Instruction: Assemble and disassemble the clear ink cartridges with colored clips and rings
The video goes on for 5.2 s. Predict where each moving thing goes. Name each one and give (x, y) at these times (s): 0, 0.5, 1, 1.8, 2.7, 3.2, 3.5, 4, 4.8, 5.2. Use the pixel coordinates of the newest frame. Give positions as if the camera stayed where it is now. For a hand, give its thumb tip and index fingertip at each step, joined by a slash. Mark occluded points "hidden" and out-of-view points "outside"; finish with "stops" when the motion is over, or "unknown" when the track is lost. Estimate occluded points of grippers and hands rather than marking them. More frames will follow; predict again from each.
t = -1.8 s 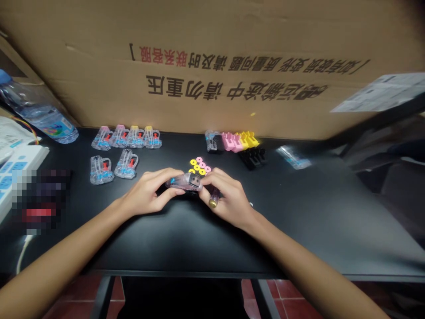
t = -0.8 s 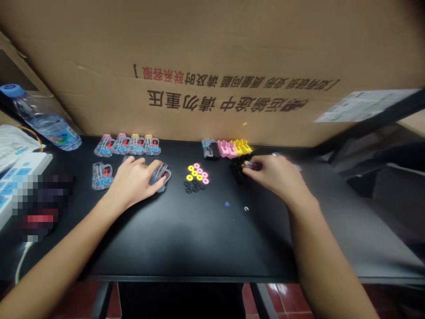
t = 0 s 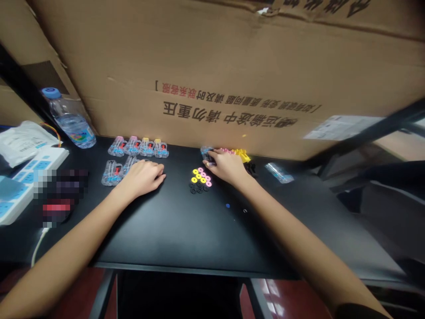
clear ink cartridge: (207, 153) (204, 154) (200, 186) (185, 188) (184, 189) (185, 186) (184, 184) (184, 184) (180, 193) (183, 176)
black plastic clip: (212, 159) (209, 157) (207, 191) (201, 193) (197, 202) (197, 198) (196, 196) (197, 197) (193, 199) (198, 188)
purple screwdriver with gold cap: hidden hidden (213, 197) (222, 202) (225, 187) (221, 184) (222, 186) (222, 189) (213, 188) (220, 189)
left hand: (163, 174)/(157, 178) (169, 173)/(162, 179) (187, 189)/(197, 182) (191, 204)/(180, 190) (191, 208)/(189, 195) (191, 202)/(186, 190) (191, 200)/(185, 189) (191, 200)/(185, 190) (188, 207)/(184, 198) (188, 190)/(185, 176)
right hand: (207, 161)/(209, 157) (205, 161)/(209, 150) (196, 193)/(196, 179) (204, 195)/(199, 190) (224, 174)/(206, 186) (205, 182)/(207, 188) (203, 185)/(200, 189) (204, 187)/(201, 189) (199, 187)/(197, 191) (212, 184)/(201, 181)

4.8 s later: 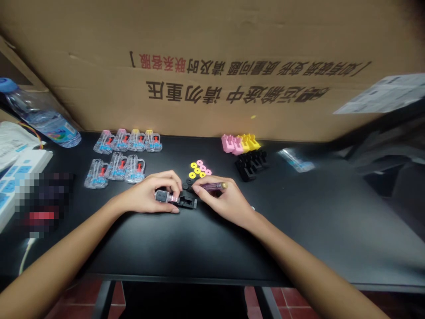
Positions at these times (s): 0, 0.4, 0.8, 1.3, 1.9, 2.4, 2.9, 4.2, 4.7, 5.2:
clear ink cartridge: (169, 198) (173, 177) (179, 177) (182, 180) (162, 168) (161, 173) (163, 179) (156, 168) stops
black plastic clip: (188, 201) (193, 188) (189, 191) (190, 196) (232, 165) stops
purple screwdriver with gold cap: (211, 187) (218, 190) (208, 195) (212, 197) (251, 163) (254, 158) (308, 158) hidden (273, 162) (273, 162)
left hand: (181, 211)/(176, 200) (181, 192)/(178, 174) (183, 188)/(183, 177) (181, 187)/(183, 180) (166, 170)/(169, 147) (164, 174)/(161, 159) (171, 181)/(173, 178) (167, 177)/(171, 179) (186, 191)/(183, 168) (184, 185)/(182, 167)
right hand: (194, 186)/(192, 190) (208, 183)/(195, 181) (192, 194)/(189, 193) (195, 191)/(199, 195) (239, 159)/(243, 169) (248, 150)/(246, 157) (294, 149)/(285, 154) (249, 169)/(252, 144) (201, 191)/(204, 158) (201, 189)/(203, 159)

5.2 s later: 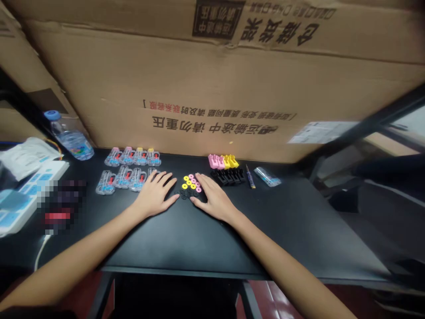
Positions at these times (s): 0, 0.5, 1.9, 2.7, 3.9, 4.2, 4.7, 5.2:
left hand: (179, 195)/(178, 180) (154, 186)/(153, 172) (65, 208)/(64, 197) (57, 208)/(52, 194) (67, 223)/(50, 206) (48, 222)/(43, 208) (52, 223)/(43, 209) (57, 219)/(45, 207)

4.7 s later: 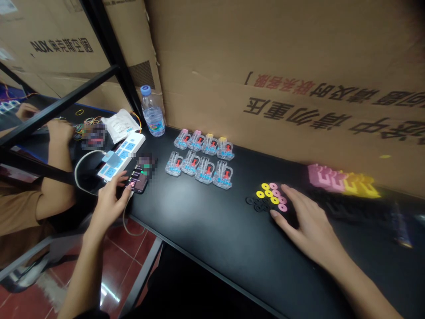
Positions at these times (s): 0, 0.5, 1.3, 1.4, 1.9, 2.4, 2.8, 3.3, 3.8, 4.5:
left hand: (132, 186)/(126, 171) (135, 183)/(127, 170) (134, 187)/(128, 172) (134, 187)/(128, 172) (134, 186)/(128, 172) (136, 182)/(129, 169) (134, 186)/(128, 171) (135, 183)/(128, 169) (135, 182)/(134, 169) (141, 175)/(133, 163)

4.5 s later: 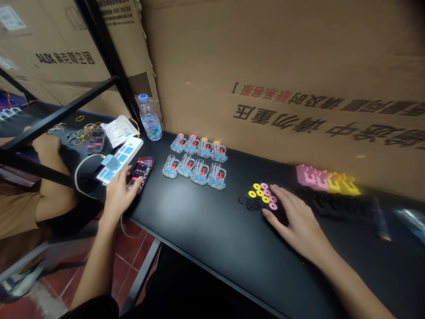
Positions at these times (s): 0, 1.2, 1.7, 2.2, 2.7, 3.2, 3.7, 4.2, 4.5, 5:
left hand: (139, 177)/(131, 166) (126, 185)/(122, 174) (126, 184)/(122, 174) (133, 180)/(126, 170) (130, 179)/(125, 169) (132, 179)/(125, 168) (129, 178)/(125, 169) (128, 175)/(123, 167) (129, 173)/(124, 166) (140, 180)/(127, 166)

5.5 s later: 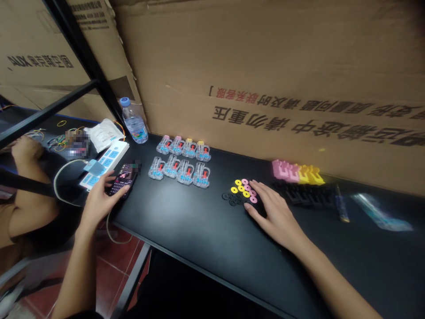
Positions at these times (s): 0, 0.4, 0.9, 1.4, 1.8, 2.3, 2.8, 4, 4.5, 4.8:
left hand: (128, 186)/(114, 171) (125, 185)/(114, 171) (127, 188)/(114, 171) (127, 188)/(114, 171) (118, 181)/(112, 171) (116, 178)/(110, 169) (115, 180)/(109, 171) (131, 177)/(117, 165) (120, 191)/(112, 173) (121, 189)/(111, 172)

